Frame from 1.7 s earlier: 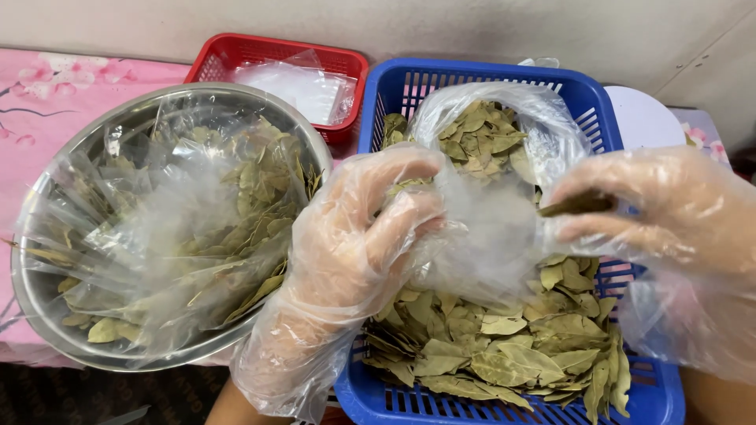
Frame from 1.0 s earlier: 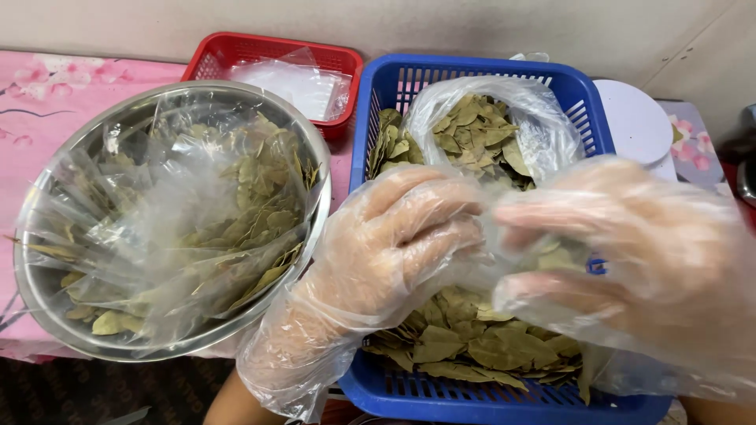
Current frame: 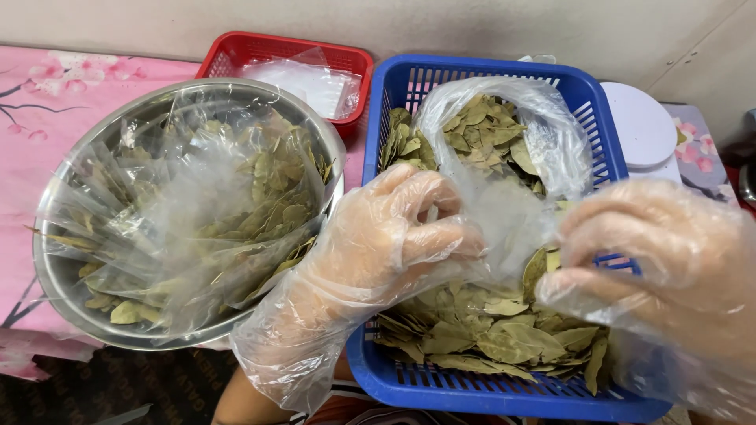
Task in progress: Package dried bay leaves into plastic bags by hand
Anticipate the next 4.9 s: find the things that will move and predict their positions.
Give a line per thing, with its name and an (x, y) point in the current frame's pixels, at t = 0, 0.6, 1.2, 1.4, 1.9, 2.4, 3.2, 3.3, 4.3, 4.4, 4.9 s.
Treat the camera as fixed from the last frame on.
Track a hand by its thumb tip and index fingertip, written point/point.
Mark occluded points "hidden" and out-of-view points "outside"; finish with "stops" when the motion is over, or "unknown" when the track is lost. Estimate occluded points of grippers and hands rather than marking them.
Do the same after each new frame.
clear plastic bag: (496, 236) (490, 230) (477, 225) (472, 227) (475, 225) (471, 229) (452, 240) (451, 240) (459, 227) stops
bunch of dried bay leaves: hidden hidden hidden hidden (458, 305) (529, 170) (477, 218) hidden hidden hidden hidden
left hand: (478, 238)/(473, 245) (479, 221)/(469, 214) (470, 215)/(465, 206) (467, 210)/(464, 207) (462, 214)/(462, 205) (467, 237)/(462, 237) (471, 248)/(468, 231) (471, 246)/(466, 226) (458, 210)/(444, 199) (459, 212)/(444, 199) (464, 221)/(444, 207)
right hand: (554, 297)/(558, 259) (532, 322)/(485, 277) (425, 368)/(418, 289) (411, 332)/(383, 292) (475, 303)/(459, 297) (637, 209)/(537, 153) (497, 219)/(478, 193) (489, 211)/(481, 191) (509, 320)/(497, 302) (502, 335)/(500, 311) (498, 322)/(500, 320)

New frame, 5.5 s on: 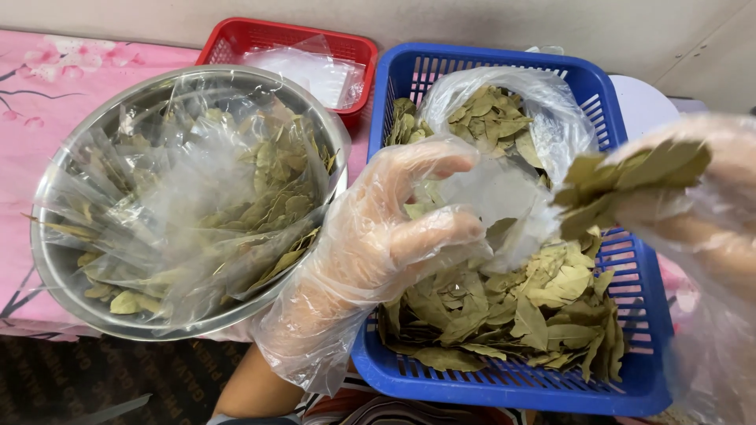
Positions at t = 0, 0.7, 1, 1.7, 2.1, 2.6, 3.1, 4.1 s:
clear plastic bag: (478, 224) (480, 243) (488, 240) (475, 219) (479, 220) (471, 229) (479, 213) (492, 221)
bunch of dried bay leaves: (626, 183) (504, 194) (498, 181) (561, 130) hidden hidden hidden hidden
left hand: (483, 235)/(479, 219) (481, 232)/(481, 198) (481, 244)/(476, 230) (470, 240)/(458, 173) (481, 239)/(475, 221) (468, 213)/(459, 181) (457, 214)/(460, 202) (466, 222)/(473, 188)
right hand: (608, 205)/(622, 217) (510, 214)/(504, 208) (511, 203)/(505, 190) (572, 135)/(573, 150) (551, 173)/(532, 160) (530, 229)/(516, 221) (519, 233)/(520, 200) (586, 164)/(542, 187)

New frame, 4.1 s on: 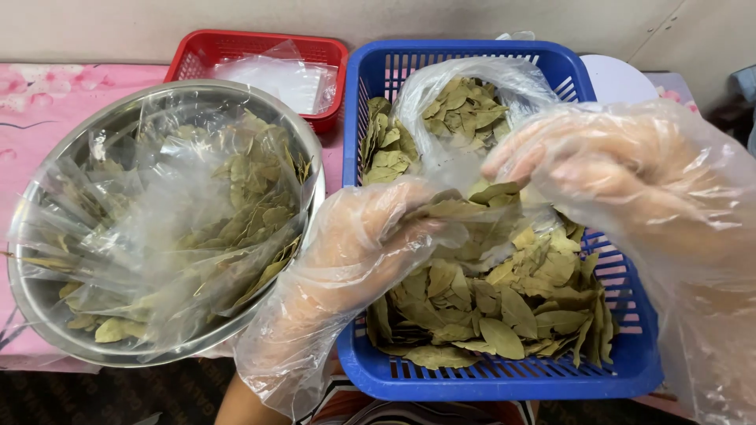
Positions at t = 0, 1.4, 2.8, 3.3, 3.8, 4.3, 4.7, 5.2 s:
clear plastic bag: (467, 224) (436, 231) (416, 235) (414, 238) (413, 238) (419, 232) (449, 217) (451, 221)
left hand: (442, 227)/(446, 192) (420, 202)/(422, 196) (402, 195)/(420, 191) (395, 190)/(416, 187) (392, 187)/(415, 189) (388, 191)/(411, 192) (442, 244)/(448, 207) (439, 240)/(443, 214)
right hand: (553, 161)/(513, 186) (542, 142)/(538, 137) (457, 260)/(404, 220) (474, 270)/(451, 244) (470, 248)/(439, 235) (473, 233)/(456, 219) (474, 186)/(477, 129) (457, 178)/(464, 171)

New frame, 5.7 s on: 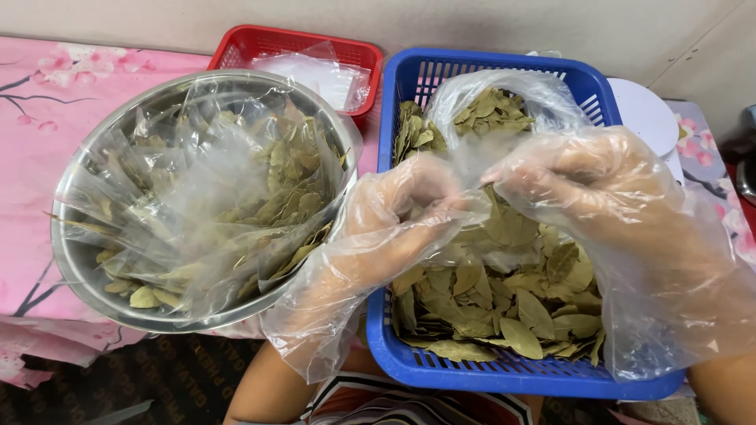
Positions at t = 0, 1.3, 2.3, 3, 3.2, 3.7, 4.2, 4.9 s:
clear plastic bag: (490, 207) (228, 166) (163, 161) (120, 167) (95, 127) (182, 155) (153, 154) (153, 154)
left hand: (472, 207)/(456, 210) (189, 184)/(169, 193) (150, 171)/(136, 163) (121, 202)/(110, 195) (60, 173)/(65, 165) (144, 194)/(120, 179) (138, 190)/(78, 175) (412, 266)/(419, 262)
right hand: (505, 183)/(492, 181) (493, 199)/(481, 199) (498, 196)/(490, 197) (499, 202)/(491, 201) (500, 203)/(489, 198) (492, 211)/(485, 204) (488, 217)/(481, 209) (503, 199)/(486, 159)

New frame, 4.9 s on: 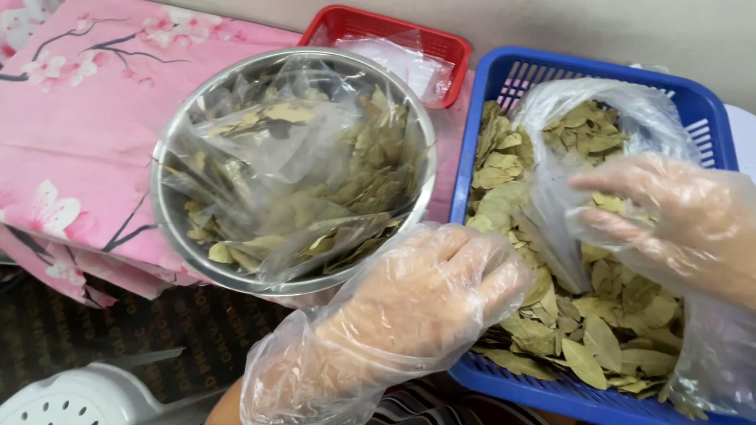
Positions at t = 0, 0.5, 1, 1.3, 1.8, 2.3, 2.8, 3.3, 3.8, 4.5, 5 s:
clear plastic bag: (558, 230) (567, 246) (583, 248) (589, 255) (587, 260) (596, 246) (577, 245) (585, 255) (592, 263) (597, 282) (593, 289)
left hand: (501, 277)/(509, 274) (549, 238)/(553, 228) (570, 231)/(575, 203) (579, 228)/(565, 197) (577, 220)/(560, 221) (542, 224)/(544, 218) (491, 244)/(498, 200) (600, 241)/(601, 159) (590, 217)/(584, 214) (642, 249)/(634, 230) (650, 283)/(647, 258)
right hand: (587, 221)/(574, 176) (600, 222)/(604, 208) (636, 216)/(632, 208) (646, 228)/(645, 229) (644, 249)/(631, 234) (693, 216)/(702, 221) (707, 201)/(693, 210) (661, 221)/(677, 213) (665, 236)/(666, 237) (615, 308)/(683, 279) (628, 290)/(627, 264)

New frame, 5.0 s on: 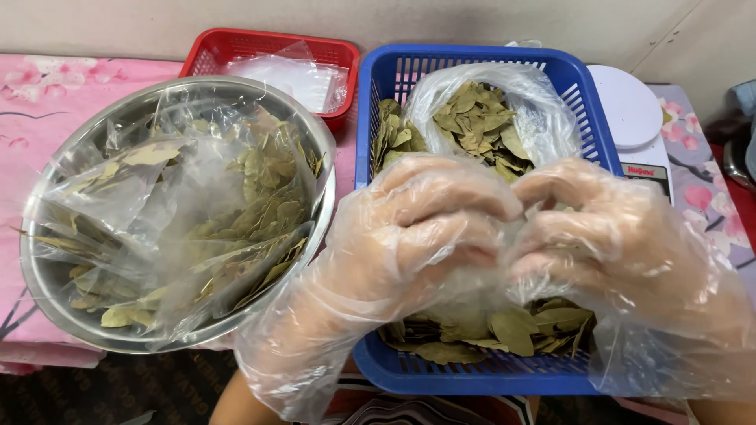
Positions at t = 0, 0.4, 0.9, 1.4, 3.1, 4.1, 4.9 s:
clear plastic bag: (490, 272) (506, 259) (501, 246) (485, 236) (483, 248) (490, 271) (475, 249)
bunch of dried bay leaves: hidden hidden hidden (533, 286) (524, 238) (480, 239) (473, 243)
left hand: (518, 261)/(503, 241) (531, 285)/(510, 273) (494, 241)/(488, 252) (485, 259)/(479, 264) (496, 271)/(484, 270) (465, 257)/(469, 220) (453, 243)/(442, 226)
right hand: (514, 267)/(513, 241) (545, 263)/(534, 223) (558, 352)/(551, 277) (546, 312)/(541, 293) (537, 225)/(523, 210) (492, 232)/(482, 218) (544, 236)/(554, 211)

